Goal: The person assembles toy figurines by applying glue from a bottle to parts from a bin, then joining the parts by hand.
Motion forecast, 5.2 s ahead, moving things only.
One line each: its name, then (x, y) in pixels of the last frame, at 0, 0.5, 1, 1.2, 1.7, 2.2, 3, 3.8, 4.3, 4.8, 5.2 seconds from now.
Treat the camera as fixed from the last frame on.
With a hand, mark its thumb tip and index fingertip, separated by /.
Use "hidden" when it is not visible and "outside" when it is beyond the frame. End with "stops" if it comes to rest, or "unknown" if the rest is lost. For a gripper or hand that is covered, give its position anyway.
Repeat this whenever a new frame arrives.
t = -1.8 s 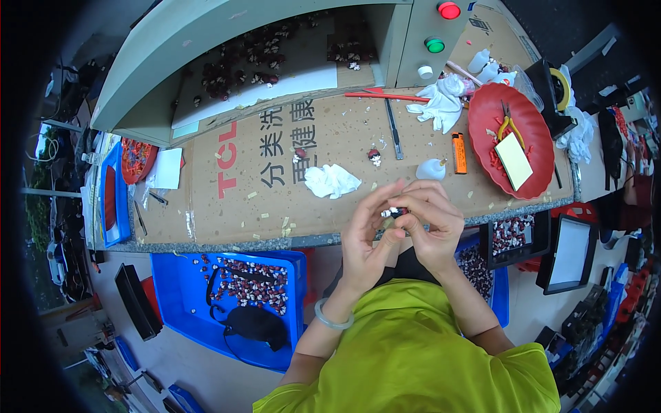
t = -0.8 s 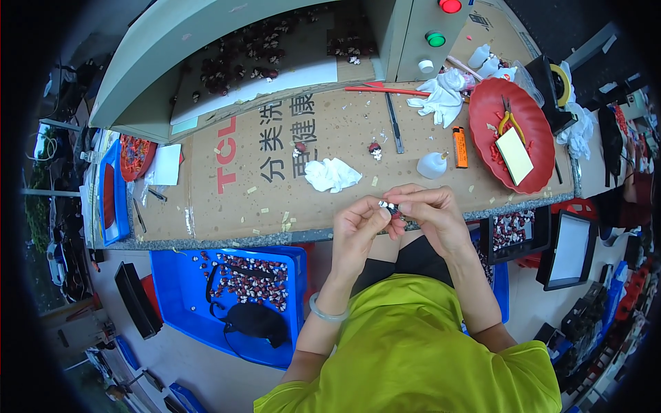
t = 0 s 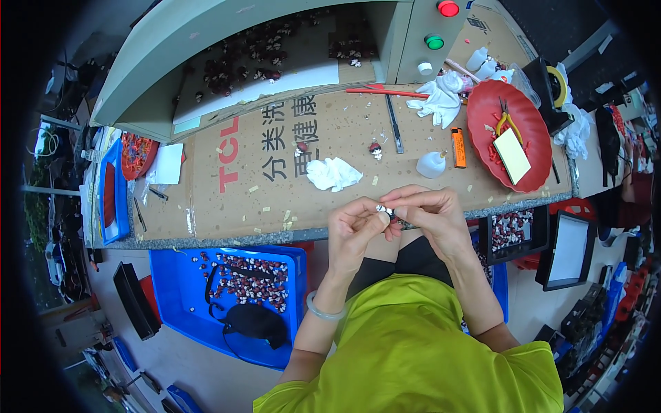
small maroon and white figurine: (386, 212) (387, 213) (379, 207) (378, 208) (314, 228) hidden hidden hidden hidden hidden hidden
white plastic glue bottle: (432, 164) (432, 164) (432, 164) (432, 164) (432, 164) (432, 164) (436, 166) (434, 217) (433, 231) (426, 234) (425, 235)
left hand: (384, 215)/(390, 212) (384, 218)/(394, 207) (388, 215)/(380, 194) (387, 215)/(378, 194) (321, 232)/(312, 222) (236, 150)/(233, 139) (316, 39)/(315, 30) (375, 212)/(370, 189) stops
right hand: (402, 212)/(391, 204) (402, 215)/(392, 203) (397, 209)/(391, 199) (395, 207)/(389, 199) (427, 203)/(426, 194) (420, 171)/(434, 146) (425, 170)/(434, 151) (425, 230)/(441, 205) (417, 243)/(438, 212) (412, 243)/(432, 214) (410, 243)/(431, 214)

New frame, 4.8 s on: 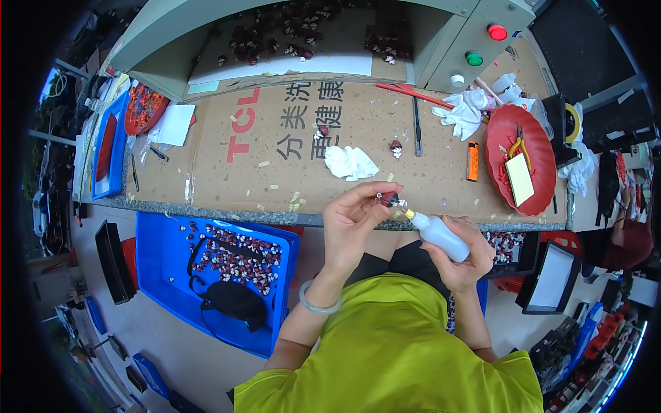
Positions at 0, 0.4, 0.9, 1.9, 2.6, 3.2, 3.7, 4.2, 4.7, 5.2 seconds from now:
small maroon and white figurine: (390, 199) (389, 199) (384, 196) (405, 229) (403, 221) (403, 224) (403, 227) (408, 226) (404, 220) (403, 221)
white plastic glue bottle: (441, 236) (441, 238) (453, 227) (452, 174) stops
left hand: (389, 206)/(390, 184) (390, 206)/(390, 184) (385, 204)/(382, 179) (407, 233)/(413, 184) (413, 224)/(410, 198) (410, 228)/(412, 205) (409, 230)/(413, 207) (412, 238)/(411, 210) (404, 224)/(417, 223) (406, 223)/(412, 219)
right hand: (424, 243)/(449, 218) (423, 243)/(449, 218) (436, 230)/(454, 203) (406, 241)/(407, 217) (406, 229)/(416, 212) (406, 231)/(418, 218) (405, 234)/(418, 220) (408, 238)/(422, 214) (429, 221)/(412, 202) (417, 222)/(404, 207)

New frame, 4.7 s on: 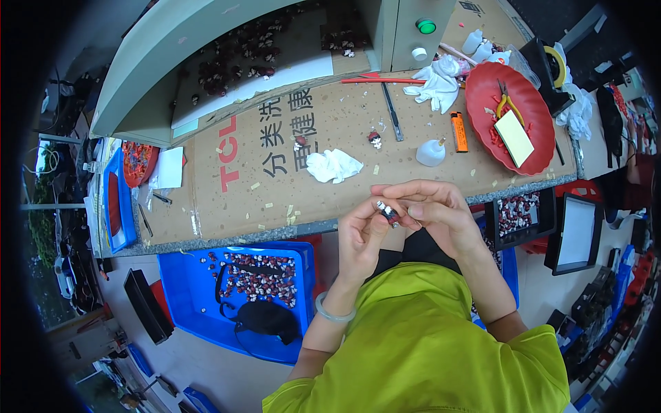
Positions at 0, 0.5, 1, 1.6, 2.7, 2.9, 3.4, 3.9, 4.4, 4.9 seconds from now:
right hand: (412, 207)/(391, 192) (404, 211)/(387, 198) (402, 215)/(387, 202) (399, 214)/(381, 198) (401, 216)/(381, 203) (392, 212)/(380, 203) (398, 215)/(382, 204) (397, 215)/(381, 205) (401, 218)/(381, 204) (403, 218)/(381, 204)

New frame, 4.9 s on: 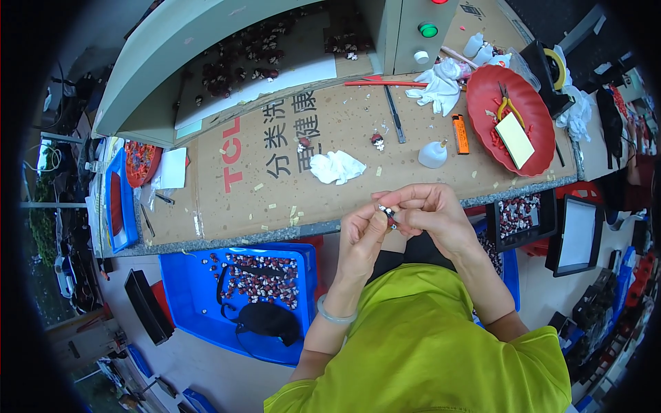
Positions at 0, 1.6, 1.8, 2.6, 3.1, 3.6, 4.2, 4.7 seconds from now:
left hand: (383, 213)/(402, 209) (372, 203)/(396, 205) (371, 204)/(395, 205) (374, 204)/(400, 209) (381, 219)/(401, 222) (384, 222)/(401, 223) (383, 225)/(399, 226) (385, 229)/(400, 229)
right hand: (405, 218)/(384, 204) (389, 206)/(380, 187) (388, 208)/(380, 187) (397, 212)/(385, 189) (397, 224)/(385, 195) (398, 225)/(385, 200) (400, 231)/(386, 205) (397, 232)/(385, 208)

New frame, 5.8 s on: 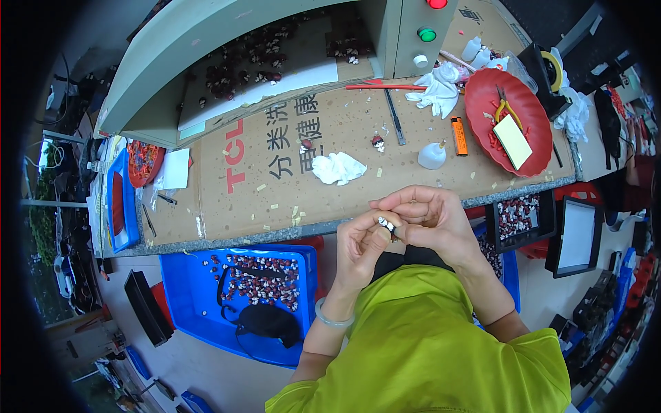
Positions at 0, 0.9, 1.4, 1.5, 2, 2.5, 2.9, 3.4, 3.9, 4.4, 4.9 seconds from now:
left hand: (388, 230)/(400, 224) (391, 230)/(401, 223) (380, 214)/(399, 212) stops
right hand: (400, 231)/(383, 206) (406, 231)/(384, 204) (392, 214)/(380, 202) (389, 209)/(379, 200) (391, 211)/(380, 199) (393, 211)/(383, 200) (392, 215)/(383, 200) (394, 224)/(382, 201) (396, 225)/(382, 201) (393, 223)/(382, 200) (393, 220)/(383, 200)

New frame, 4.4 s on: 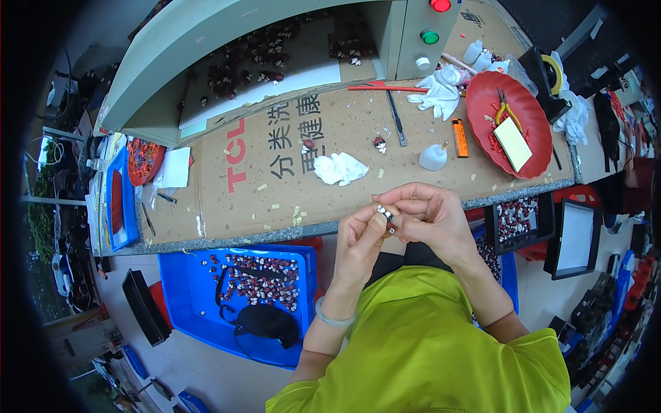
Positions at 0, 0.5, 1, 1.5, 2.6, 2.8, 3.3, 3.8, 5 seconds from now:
small maroon and white figurine: (388, 220) (389, 220) (391, 218) (395, 218) (395, 205) (395, 207) (394, 210) (390, 213) (396, 249)
left hand: (379, 215)/(400, 219) (379, 213)/(400, 217) (378, 211)/(403, 219) (376, 207)/(406, 217) (390, 214)/(395, 192) (391, 214)/(397, 196) (392, 215)/(396, 199) (383, 219)/(392, 204) (393, 250)/(398, 232)
right hand: (395, 223)/(384, 200) (395, 220)/(385, 200) (404, 201)/(386, 199) (402, 211)/(392, 211) (404, 210)/(403, 197) (405, 211)/(405, 197) (405, 212)/(405, 198) (400, 219)/(401, 206) (403, 257)/(406, 238)

